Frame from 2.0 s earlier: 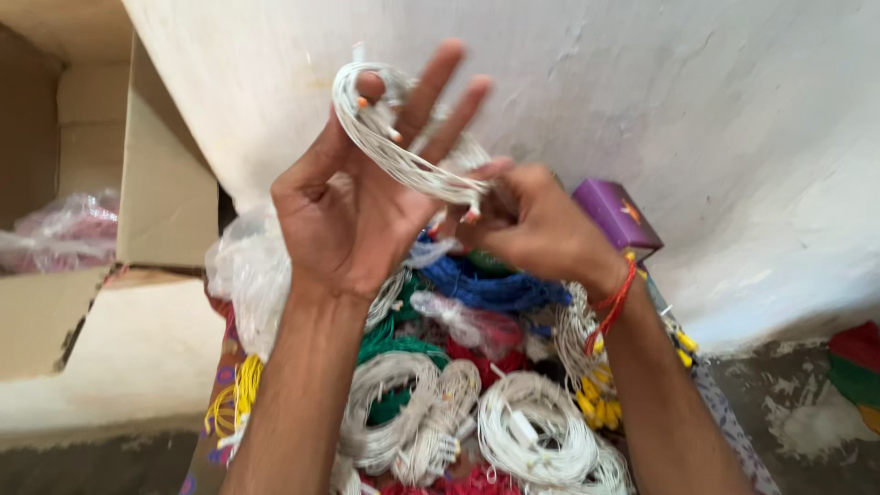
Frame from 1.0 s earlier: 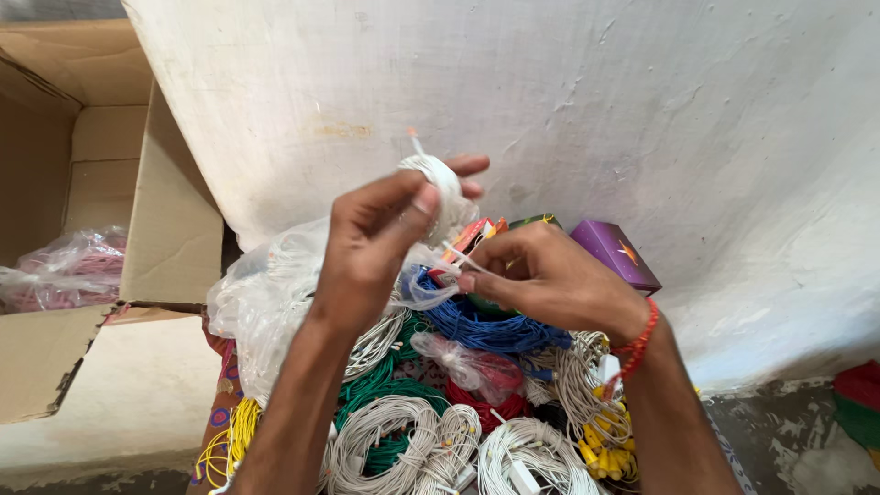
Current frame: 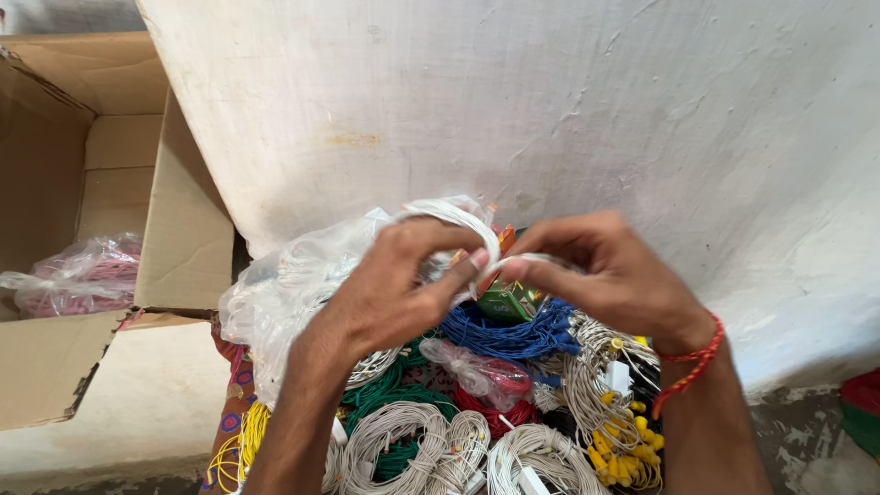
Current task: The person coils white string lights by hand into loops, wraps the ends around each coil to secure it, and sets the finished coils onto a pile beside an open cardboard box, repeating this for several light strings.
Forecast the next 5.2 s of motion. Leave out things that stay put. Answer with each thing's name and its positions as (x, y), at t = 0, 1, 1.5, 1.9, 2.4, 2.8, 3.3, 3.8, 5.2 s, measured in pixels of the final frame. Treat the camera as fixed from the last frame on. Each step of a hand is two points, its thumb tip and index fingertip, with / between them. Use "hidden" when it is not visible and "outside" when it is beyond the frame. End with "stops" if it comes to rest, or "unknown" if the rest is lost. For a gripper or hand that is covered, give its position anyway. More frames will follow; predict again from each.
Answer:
white string lights: (454, 237) (462, 252) (400, 188) (497, 266) (391, 192) (509, 278) (414, 213) (460, 229) (442, 203)
left hand: (479, 259)/(487, 268) (487, 278)/(485, 282) (328, 162)/(381, 157) (504, 276)/(527, 295) (333, 157)/(390, 153) (503, 283)/(542, 290) (348, 163)/(414, 136) (476, 239)/(488, 262) (370, 164)/(430, 138)
right hand: (518, 276)/(504, 276) (548, 256)/(536, 261) (472, 274)/(464, 295) (556, 233)/(545, 229) (477, 296)/(482, 311) (554, 240)/(554, 221) (495, 245)/(467, 266) (526, 270)/(523, 262) (523, 250)/(499, 250)

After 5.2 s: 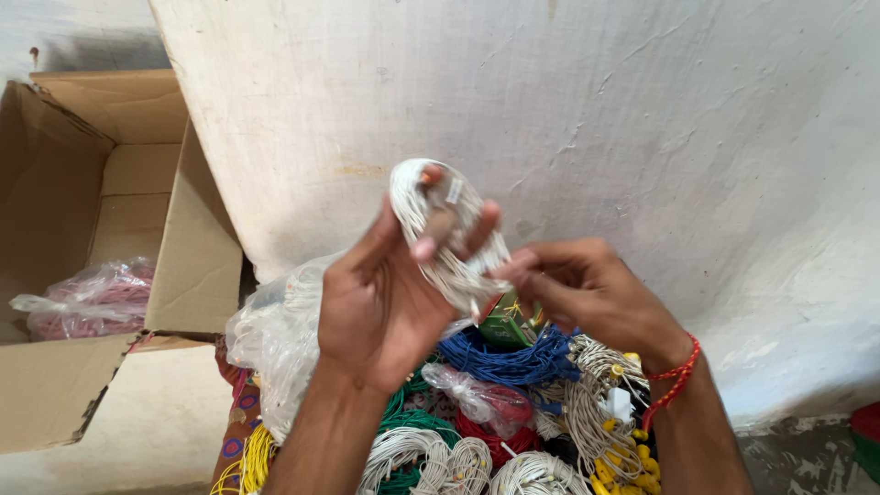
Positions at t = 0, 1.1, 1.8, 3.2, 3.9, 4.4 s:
white string lights: (444, 237) (436, 239) (511, 336) (414, 240) (565, 358) (435, 248)
left hand: (380, 203)/(433, 181) (377, 205)/(441, 165) (498, 328)/(533, 360) (358, 212)/(412, 180) (562, 372)/(599, 388) (397, 215)/(459, 189)
right hand: (520, 279)/(498, 279) (485, 289)/(465, 290) (560, 287)/(561, 254) (496, 294)/(483, 300) (578, 284)/(584, 248) (515, 263)/(494, 280)

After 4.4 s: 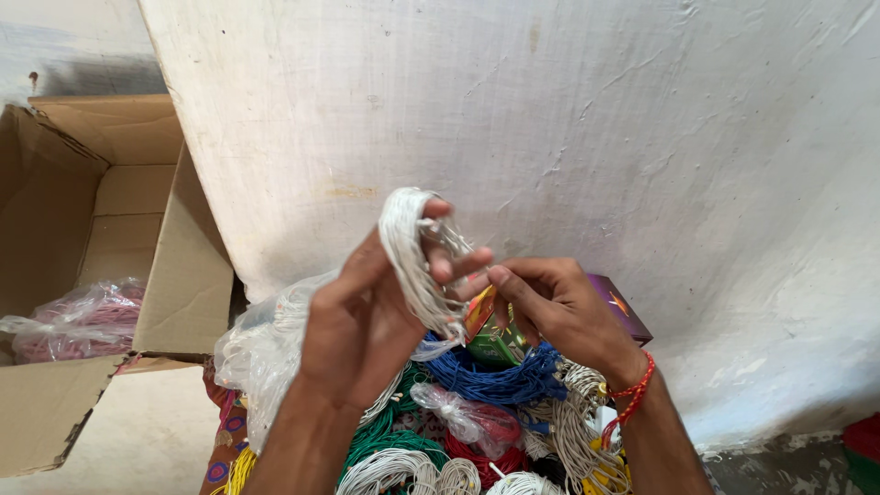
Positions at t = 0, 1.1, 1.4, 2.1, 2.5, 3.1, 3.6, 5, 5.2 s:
white string lights: (421, 264) (421, 268) (418, 254) (414, 271) (391, 242) (444, 289) (421, 265) (477, 322) (490, 339)
left hand: (382, 233)/(442, 208) (358, 258)/(432, 235) (438, 269)/(455, 265) (356, 254)/(406, 226) (415, 259)/(433, 256) (376, 272)/(458, 270) (439, 286)/(451, 289) (477, 346)/(505, 340) (454, 329)/(515, 329)
right hand: (499, 277)/(480, 295) (493, 298)/(479, 311) (464, 342)/(462, 344) (498, 270)/(481, 271) (472, 341)/(475, 338) (510, 275)/(492, 277) (480, 335)/(474, 326) (525, 310)/(520, 282) (556, 289)/(552, 265)

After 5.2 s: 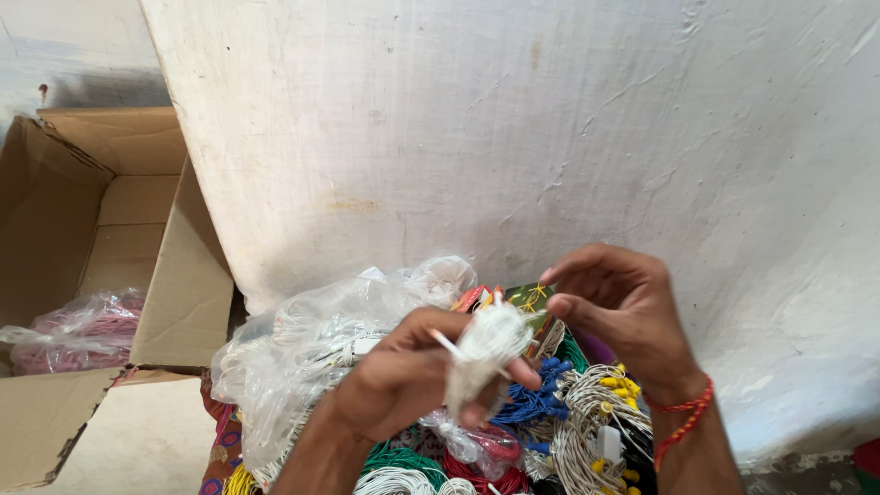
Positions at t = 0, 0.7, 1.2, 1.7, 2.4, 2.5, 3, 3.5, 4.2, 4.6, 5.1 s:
white string lights: (488, 355) (448, 310) (410, 288) (446, 308) (386, 254) (395, 271) (441, 347) (395, 263) (479, 335) (453, 314) (435, 311)
left hand: (452, 345)/(512, 346) (461, 330)/(469, 335) (379, 274)/(424, 253) (456, 333)/(466, 339) (396, 268)/(419, 265) (421, 288)/(431, 295) (397, 353)/(442, 313) (413, 276)/(426, 278) (410, 271)/(518, 328) (442, 287)/(468, 300) (448, 297)/(439, 252)
right hand: (554, 304)/(551, 281) (503, 342)/(493, 329) (489, 309)/(475, 312) (504, 341)/(497, 321) (443, 370)/(445, 372) (456, 377)/(462, 379) (523, 309)/(512, 294) (430, 394)/(419, 368) (534, 291)/(517, 283) (509, 268)/(462, 271) (492, 278)/(473, 284)

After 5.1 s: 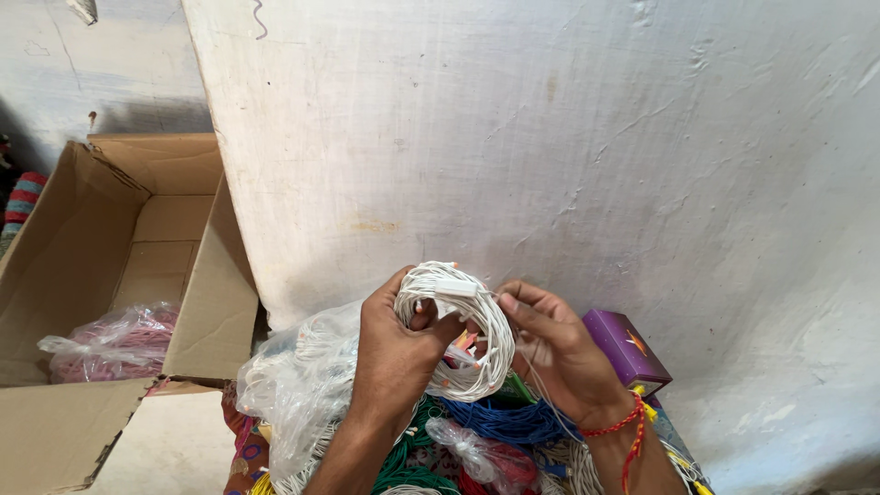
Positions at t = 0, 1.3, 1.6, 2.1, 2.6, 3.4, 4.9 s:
white string lights: (457, 330) (436, 322) (438, 327) (431, 330) (411, 319) (377, 300) (394, 305)
left hand: (470, 317)/(461, 273) (450, 304)/(450, 285) (458, 308)/(449, 296) (450, 309)/(449, 299) (427, 295)/(427, 285) (394, 269)/(387, 265) (393, 272)/(398, 272)
right hand: (511, 299)/(493, 305) (449, 346)/(458, 318) (447, 348)/(449, 329) (525, 300)/(511, 302) (634, 283)/(569, 277) (631, 267)/(615, 272) (609, 281)/(617, 276)

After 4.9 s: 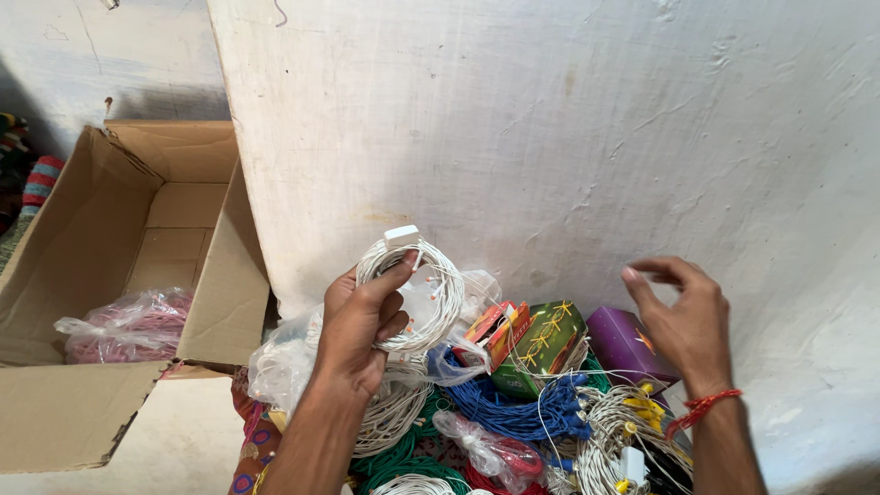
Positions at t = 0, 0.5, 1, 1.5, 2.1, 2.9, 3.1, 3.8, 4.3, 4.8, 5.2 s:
white string lights: (411, 293) (446, 311) (465, 310) (503, 326) (527, 355) (464, 322) (523, 362) (546, 343) (463, 312) (503, 321) (477, 344)
left hand: (411, 259)/(416, 259) (459, 287)/(461, 272) (468, 279)/(476, 270) (473, 415)/(525, 248) (508, 375)/(513, 304) (453, 325)/(448, 312) (491, 345)/(508, 323) (536, 384)/(530, 332) (453, 341)/(456, 305) (472, 354)/(475, 304) (455, 374)/(471, 327)
right hand: (626, 276)/(635, 270) (492, 306)/(500, 286) (521, 286)/(500, 314) (533, 293)/(524, 317) (537, 305)/(533, 336) (469, 352)/(471, 342) (521, 330)/(522, 328) (535, 337)/(526, 325) (506, 336)/(501, 325) (500, 329)/(493, 326) (526, 335)/(523, 330)

